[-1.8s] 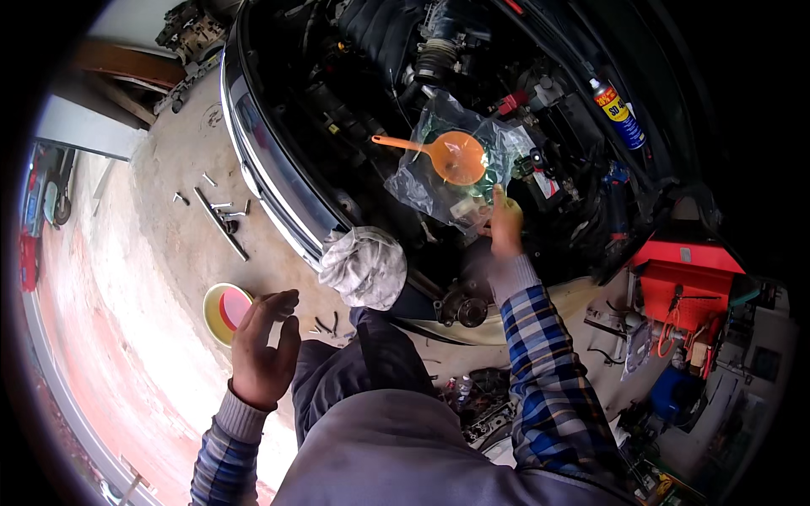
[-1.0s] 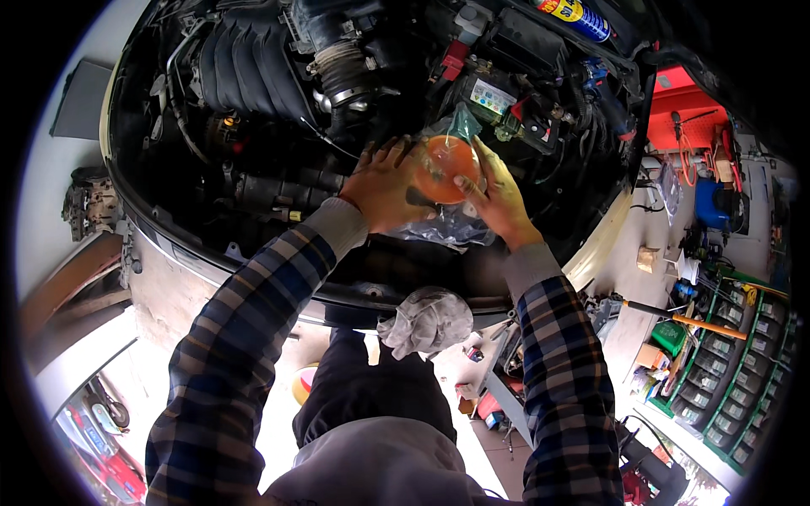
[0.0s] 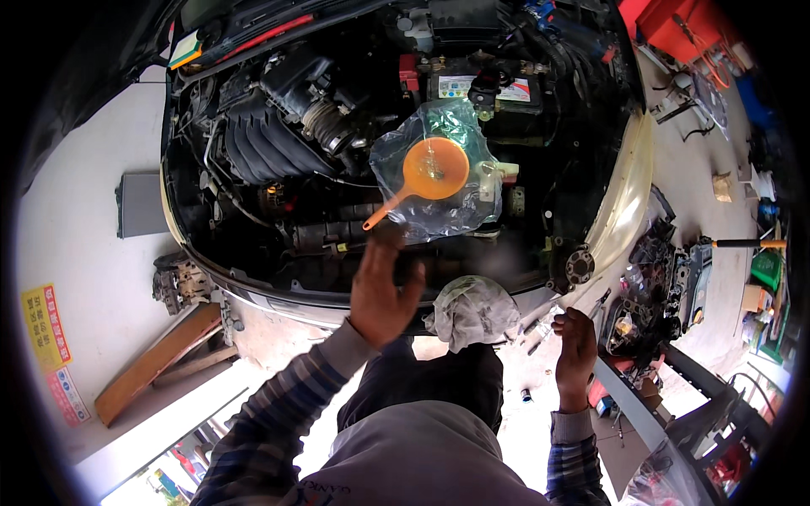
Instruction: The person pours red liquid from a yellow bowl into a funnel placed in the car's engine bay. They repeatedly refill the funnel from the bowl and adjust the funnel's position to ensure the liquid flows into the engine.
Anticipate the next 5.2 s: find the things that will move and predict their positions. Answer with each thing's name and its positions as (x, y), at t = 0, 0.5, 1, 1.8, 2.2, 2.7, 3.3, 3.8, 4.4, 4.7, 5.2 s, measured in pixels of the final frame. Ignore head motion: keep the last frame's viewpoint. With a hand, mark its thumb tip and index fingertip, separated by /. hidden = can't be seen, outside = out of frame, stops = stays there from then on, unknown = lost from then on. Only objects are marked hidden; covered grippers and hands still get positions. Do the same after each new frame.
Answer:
pale yellow plastic bowl: (428, 396) (428, 396) (428, 396) (450, 401) (512, 403) (580, 367) (563, 315) (565, 315) (554, 313) stops
clear plastic bag: (437, 171) (437, 171) (437, 171) (437, 171) (437, 171) (437, 171) (489, 270) (489, 266) stops
left hand: (415, 265)/(408, 229) (385, 387)/(407, 373) (394, 363)/(407, 354) (455, 385)/(461, 383) (495, 387)/(503, 381) (515, 361)/(520, 341) (477, 260)/(475, 258) (479, 258)/(477, 256) (476, 263)/(474, 260) (478, 263)/(475, 260) (493, 273)/(496, 267)
right hand: (570, 323)/(568, 311) (422, 440)/(420, 435) (396, 409)/(389, 408) (419, 413)/(423, 413) (489, 431)/(496, 427) (562, 419)/(571, 404) (571, 370)/(576, 356) (572, 372)/(578, 357) (564, 365)/(573, 352) stops

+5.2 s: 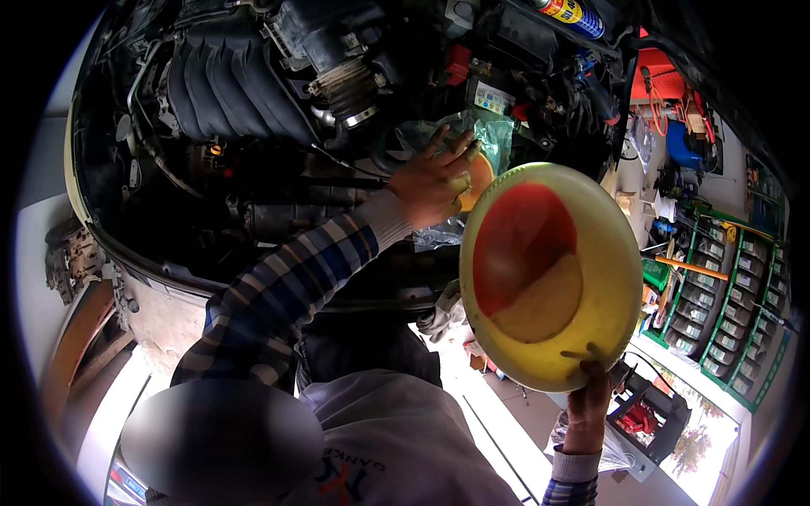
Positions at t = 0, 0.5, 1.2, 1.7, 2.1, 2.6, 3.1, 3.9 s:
pale yellow plastic bowl: (551, 276) (544, 278) (549, 276) (551, 275) (554, 275) (555, 274) (554, 275) (571, 289)
clear plastic bag: (463, 164) (473, 164) (462, 167) (463, 168) (464, 167) (464, 167) (462, 169) (457, 182)
left hand: (458, 194)/(463, 184) (463, 193)/(467, 179) (428, 169)/(418, 167) (431, 175)/(422, 172) (436, 178)/(426, 174) (434, 178)/(423, 175) (435, 179)/(423, 176) (406, 175)/(401, 165)
right hand: (587, 364)/(589, 340) (585, 363)/(586, 341) (590, 362)/(593, 338) (596, 362)/(600, 337) (598, 360)/(601, 337) (600, 360)/(603, 337) (599, 363)/(603, 338) (592, 386)/(591, 357)

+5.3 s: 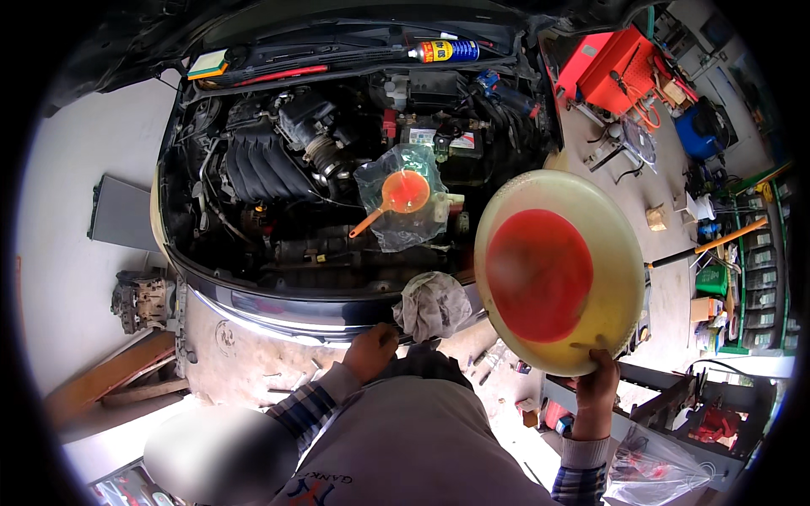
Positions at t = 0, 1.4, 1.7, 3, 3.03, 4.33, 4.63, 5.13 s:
pale yellow plastic bowl: (559, 272) (605, 299) (582, 360) (490, 312) (489, 311) hidden hidden hidden
left hand: (396, 338)/(393, 334) (363, 278)/(356, 276) (349, 271)/(340, 268) (350, 232)/(343, 229) (349, 233)/(342, 230) (386, 210)/(381, 211) (388, 208)/(385, 207) (383, 195)/(381, 196)
right hand: (597, 352)/(591, 338) (601, 380)/(601, 361) (570, 423)/(572, 411) (488, 343)/(489, 340) (487, 341)/(488, 339) (450, 184)/(456, 188) (441, 188)/(448, 191) (430, 188)/(435, 180)

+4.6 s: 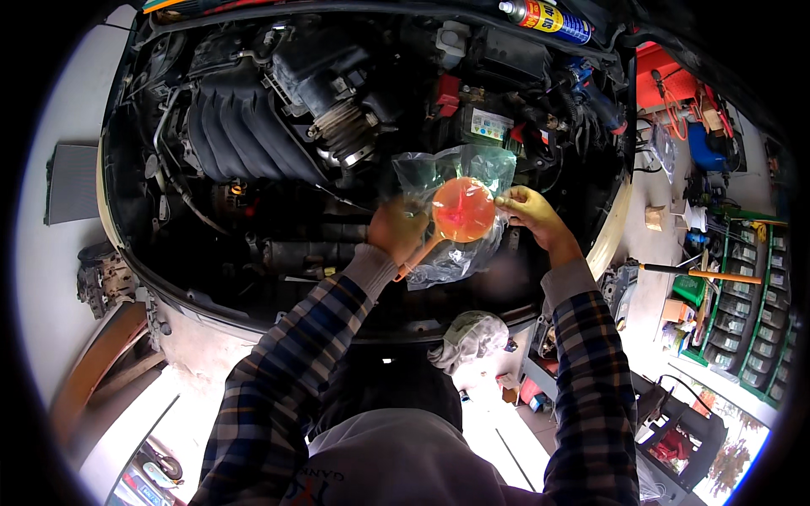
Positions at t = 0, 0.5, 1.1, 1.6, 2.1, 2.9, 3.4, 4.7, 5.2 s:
blue cordless drill: (594, 92) (594, 92) (594, 92) (594, 92) (594, 92) (586, 85) (667, 149) (518, 232) (517, 225)
left hand: (424, 215)/(417, 209) (423, 200)/(417, 197) (435, 195)/(428, 196) (436, 213)/(432, 190) (432, 228)/(414, 205) (430, 219)/(415, 203) (434, 219)/(420, 205) (443, 213)/(424, 199) (462, 193)/(481, 179)
right hand: (496, 199)/(500, 199) (486, 199)/(493, 190) (477, 203)/(491, 187) (476, 199)/(490, 187) (469, 199)/(488, 190) (597, 111)/(610, 91) (640, 169)/(654, 157) (525, 262)/(543, 247) (521, 257)/(540, 241)

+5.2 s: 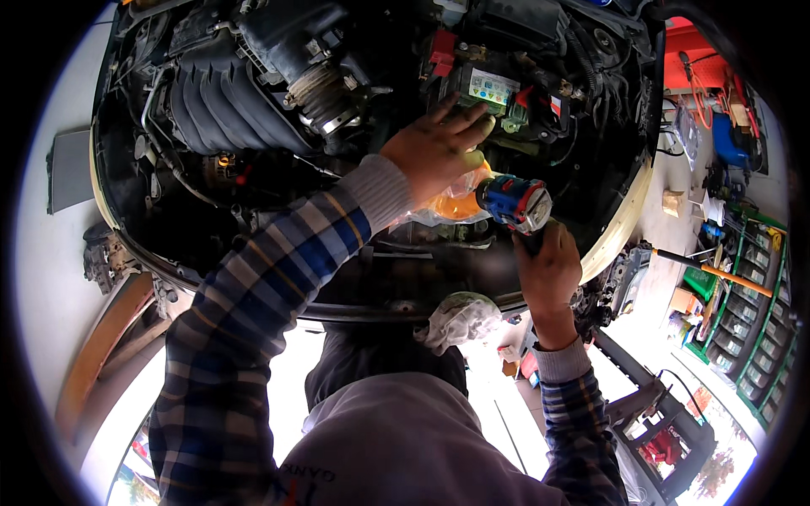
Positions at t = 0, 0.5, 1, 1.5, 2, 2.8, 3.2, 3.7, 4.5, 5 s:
clear plastic bag: (456, 194) (443, 198) (448, 185) (456, 192) (455, 183) (457, 190) (459, 193) (466, 194) (458, 185) (454, 177)
blue cordless drill: (516, 205) (517, 206) (518, 208) (522, 211) (521, 215) (504, 213) (591, 254) (622, 260) (615, 167) (555, 229)
left hand: (454, 165)/(477, 150) (462, 162)/(470, 161) (465, 138)/(458, 130) (446, 145)/(464, 129) (439, 201)/(474, 148) unknown
right hand: (520, 239)/(542, 224) (517, 239)/(539, 228) (515, 240)/(539, 227) (518, 244)/(542, 232) (517, 249)/(540, 236) (504, 245)/(525, 232) (558, 281)/(576, 264) (598, 272)/(603, 259) (608, 163)/(591, 158) (528, 260)/(552, 241)

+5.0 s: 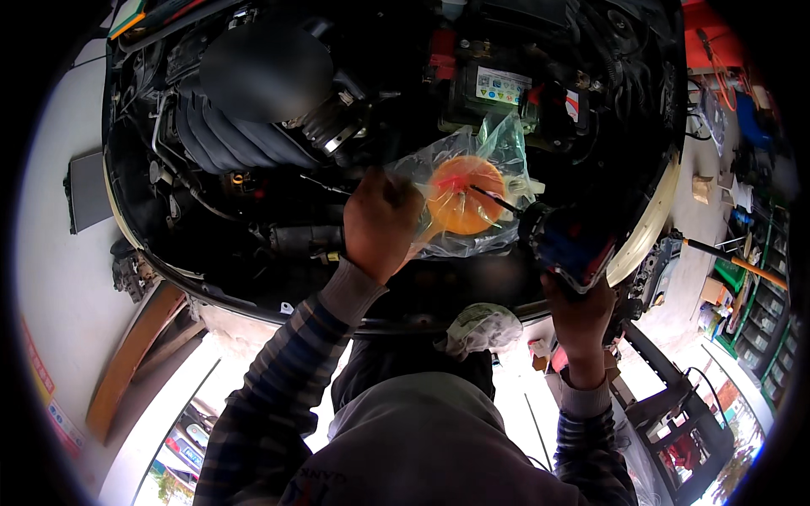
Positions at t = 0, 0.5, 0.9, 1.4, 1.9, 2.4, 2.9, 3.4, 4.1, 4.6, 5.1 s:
blue cordless drill: (572, 249) (521, 237) (519, 237) (520, 245) (508, 241) (506, 238) (559, 272) (669, 234) (648, 138) (647, 127) (627, 75)
left hand: (413, 188)/(397, 191) (423, 199)/(414, 192) (431, 186)/(417, 178) (423, 184)/(414, 177) (431, 200)/(427, 188) (440, 208)/(440, 196) (427, 196)/(421, 175) (364, 216)/(357, 197) (455, 274)/(469, 251) (367, 228)/(348, 201) (343, 298)/(328, 282)
right hand: (547, 275)/(572, 254) (525, 263)/(544, 251) (516, 260)/(539, 253) (519, 272)/(541, 262) (516, 271)/(533, 258) (512, 268)/(529, 258) (544, 290)/(570, 273) (650, 241)/(648, 227) (637, 135)/(623, 132) (638, 128)/(627, 123) (619, 78)/(611, 79)

